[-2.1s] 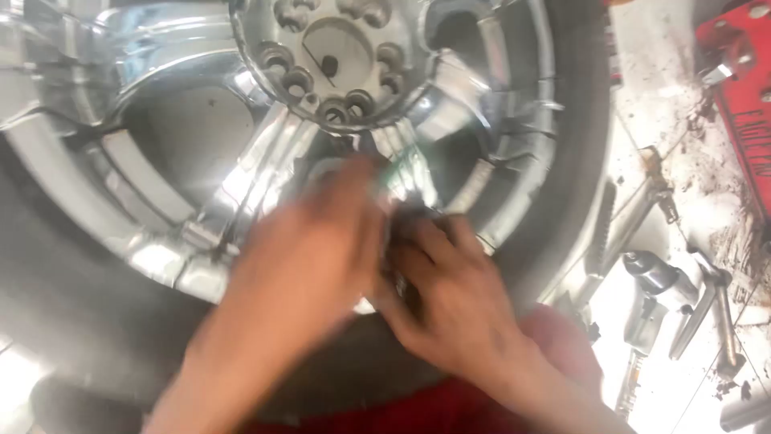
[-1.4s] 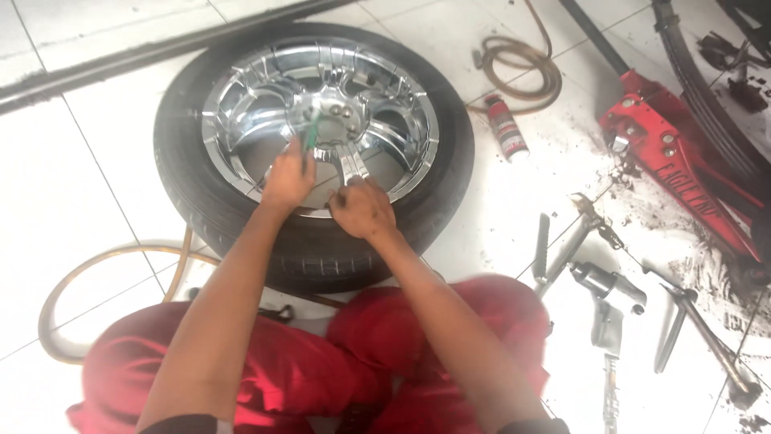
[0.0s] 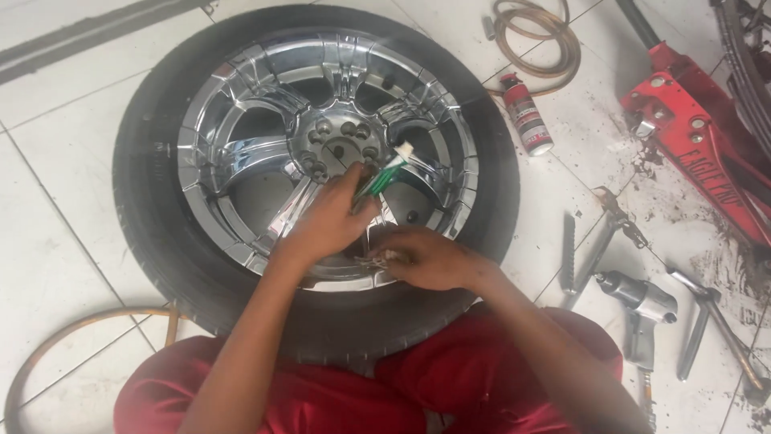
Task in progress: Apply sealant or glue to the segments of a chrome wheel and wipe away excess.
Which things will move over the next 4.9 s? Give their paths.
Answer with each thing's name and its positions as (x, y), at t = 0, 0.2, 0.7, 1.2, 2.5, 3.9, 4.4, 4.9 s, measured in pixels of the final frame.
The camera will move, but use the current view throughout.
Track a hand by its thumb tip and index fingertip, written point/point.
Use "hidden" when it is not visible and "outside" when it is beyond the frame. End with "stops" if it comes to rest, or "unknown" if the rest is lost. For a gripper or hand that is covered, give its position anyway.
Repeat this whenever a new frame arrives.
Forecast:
black and yellow tube with white nozzle, bunched with a thin green tool: (379, 178) (379, 181) (401, 159) (440, 171) (424, 168) (429, 166) (442, 178) (462, 195)
crumpled beige rag: (388, 257) (401, 253) hidden hidden (400, 286) hidden hidden (521, 271)
left hand: (373, 202)/(360, 164) (374, 208)/(365, 170) (391, 188)/(386, 153) (394, 214)/(411, 161) (379, 235)/(390, 175) (386, 221)/(394, 174) (401, 232)/(403, 194) (421, 236)/(423, 212)
right hand: (390, 269)/(374, 252) (404, 267)/(387, 244) (379, 292)/(390, 284) (393, 307)/(390, 285) (393, 291)/(415, 277) (388, 314)/(404, 264) (391, 333)/(393, 291) (518, 263)/(516, 276)

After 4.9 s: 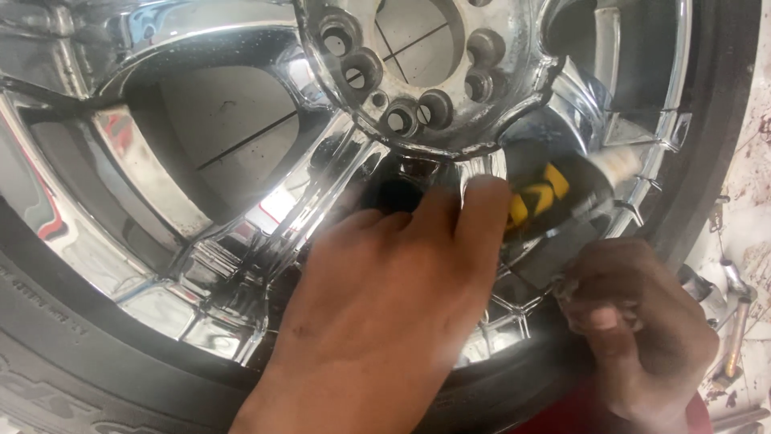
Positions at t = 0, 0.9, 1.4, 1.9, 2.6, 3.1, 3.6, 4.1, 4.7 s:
black and yellow tube with white nozzle, bunched with a thin green tool: (536, 197) (483, 301) (483, 303) (474, 305) (478, 306) (485, 307) (485, 302) (518, 270) (534, 274)
crumpled beige rag: (590, 307) (575, 370) (579, 362) (577, 364) (580, 369) (580, 376) (599, 389) hidden hidden
left hand: (458, 253)/(465, 213) (463, 319)/(480, 277) (467, 325)/(486, 282) (454, 318)/(482, 283) (454, 317)/(489, 280) (464, 318)/(492, 280) (473, 321)/(495, 277) (450, 290)/(506, 214) (481, 303)/(507, 227)
right hand: (592, 298)/(577, 309) (514, 352)/(578, 294) (521, 337)/(561, 299) (516, 340)/(563, 300) (516, 341)/(576, 309) (514, 339)/(568, 310) (554, 369)/(580, 337) (518, 391)/(533, 307) (496, 354)/(518, 255)

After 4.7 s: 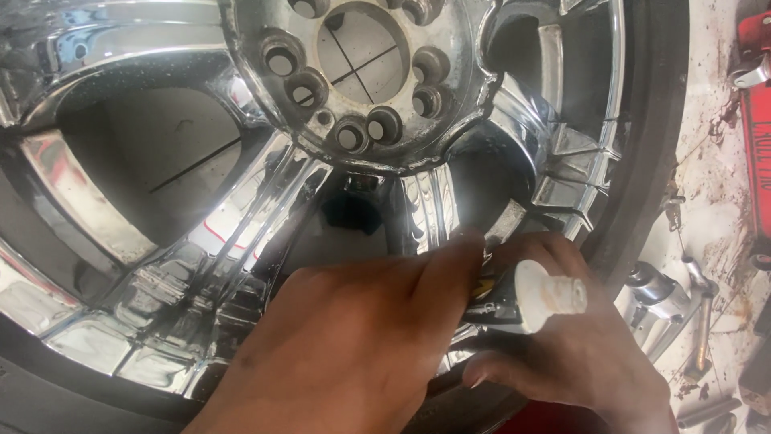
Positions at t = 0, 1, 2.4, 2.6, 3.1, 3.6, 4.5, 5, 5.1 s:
black and yellow tube with white nozzle, bunched with a thin green tool: (492, 297) (500, 299) (503, 295) (499, 285) (500, 292) (495, 287) (484, 273) (480, 268) (488, 265)
left hand: (440, 329)/(463, 249) (455, 325)/(465, 266) (433, 319)/(486, 238) (426, 312)/(475, 240) (430, 308)/(478, 250) (417, 298)/(473, 238) (424, 296)/(471, 234) (435, 297)/(467, 237) (429, 293)/(469, 251)
right hand: (468, 373)/(484, 270) (462, 376)/(470, 290) (489, 338)/(484, 246) (489, 356)/(476, 254) (488, 353)/(485, 273) (547, 284)/(575, 207) (464, 308)/(456, 263) (486, 282)/(499, 216) (467, 301)/(469, 258)

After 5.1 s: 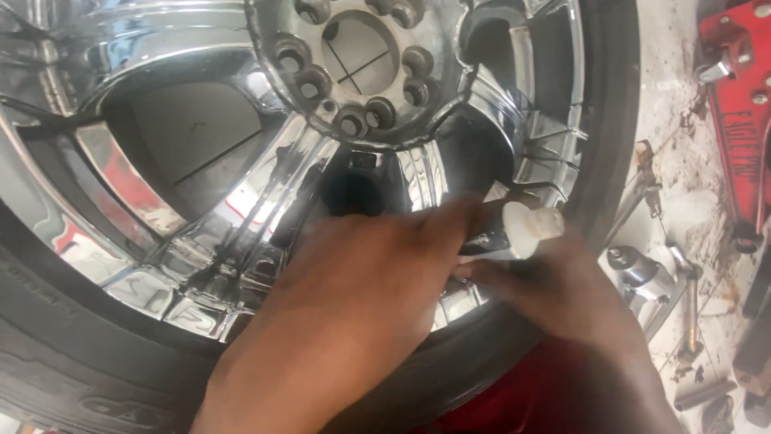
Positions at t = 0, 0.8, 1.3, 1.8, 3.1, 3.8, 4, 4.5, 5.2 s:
black and yellow tube with white nozzle, bunched with a thin green tool: (482, 231) (470, 245) (462, 248) (456, 241) (442, 249) (454, 232) (487, 239) (460, 255) (431, 212)
crumpled beige rag: hidden hidden hidden hidden (493, 265) hidden hidden hidden (452, 254)
left hand: (431, 256)/(465, 221) (418, 271)/(467, 212) (421, 269)/(459, 215) (397, 271)/(448, 207) (411, 278)/(443, 215) (424, 263)/(449, 215) (417, 272)/(464, 209) (396, 274)/(440, 208) (417, 246)/(441, 164)
right hand: (465, 273)/(466, 235) (447, 305)/(433, 272) (446, 286)/(444, 254) (469, 281)/(465, 255) (474, 277)/(479, 237) (464, 264)/(468, 217) (461, 286)/(463, 238) (462, 291)/(455, 245) (419, 283)/(433, 254)

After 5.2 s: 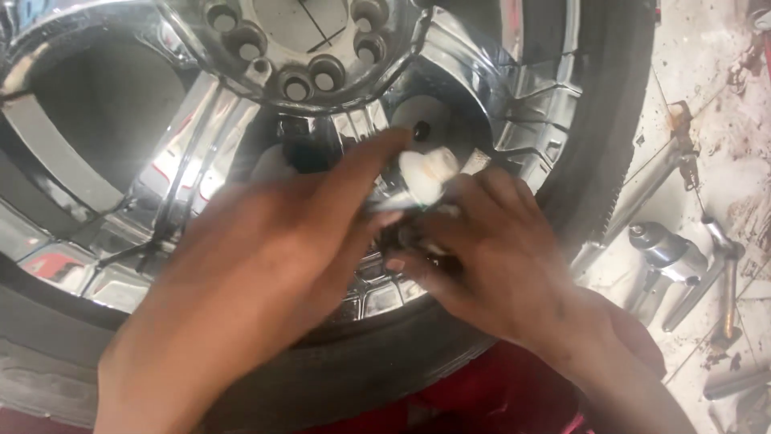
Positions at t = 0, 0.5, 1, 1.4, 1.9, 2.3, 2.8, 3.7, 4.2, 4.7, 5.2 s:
black and yellow tube with white nozzle, bunched with a thin green tool: (388, 188) (404, 185) (405, 171) (408, 165) (423, 165) (418, 167) (430, 178) (436, 198) (447, 193) (398, 178) (403, 204)
crumpled beige rag: (431, 237) (437, 236) (446, 238) (431, 229) (435, 239) (441, 250) (448, 263) (449, 276) (512, 259) (507, 250) (450, 321)
left hand: (375, 227)/(395, 135) (404, 228)/(419, 129) (395, 215)/(397, 123) (392, 213)/(394, 131) (380, 238)/(388, 140) (356, 214)/(382, 120) (364, 221)/(398, 138) (375, 225)/(399, 157) (354, 224)/(409, 163) (376, 219)/(389, 139) (394, 239)/(401, 180)
right hand: (394, 268)/(413, 238) (397, 290)/(420, 239) (414, 246)/(425, 220) (405, 258)/(414, 224) (414, 270)/(413, 229) (420, 237)/(420, 215) (434, 280)/(432, 243) (442, 290)/(434, 250) (525, 251)/(528, 225) (493, 257)/(493, 235) (441, 324)/(433, 292)

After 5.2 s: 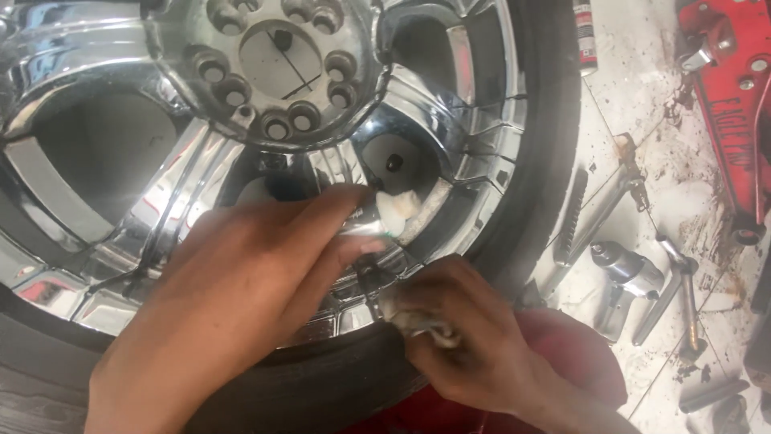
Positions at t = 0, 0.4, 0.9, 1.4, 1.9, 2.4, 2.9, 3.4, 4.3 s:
black and yellow tube with white nozzle, bunched with a thin green tool: (364, 218) (381, 263) (383, 281) (384, 279) (381, 283) (321, 174) (322, 166) (322, 162) (330, 169)
crumpled beige rag: (419, 323) (447, 316) (441, 340) (445, 344) (442, 349) (471, 379) (361, 388) (364, 390) (415, 365)
left hand: (357, 250)/(361, 198) (372, 282)/(382, 253) (361, 298)/(381, 262) (367, 301)/(383, 265) (374, 307)/(371, 281) (342, 213)/(321, 174) (348, 205)/(311, 174) (347, 204)/(313, 176) (354, 207)/(305, 186)
right hand: (413, 327)/(400, 297) (440, 327)/(461, 242) (432, 344)/(443, 266) (429, 346)/(448, 261) (435, 349)/(447, 270) (425, 377)/(449, 275) (303, 404)/(364, 291) (305, 396)/(348, 302) (365, 363)/(396, 277)

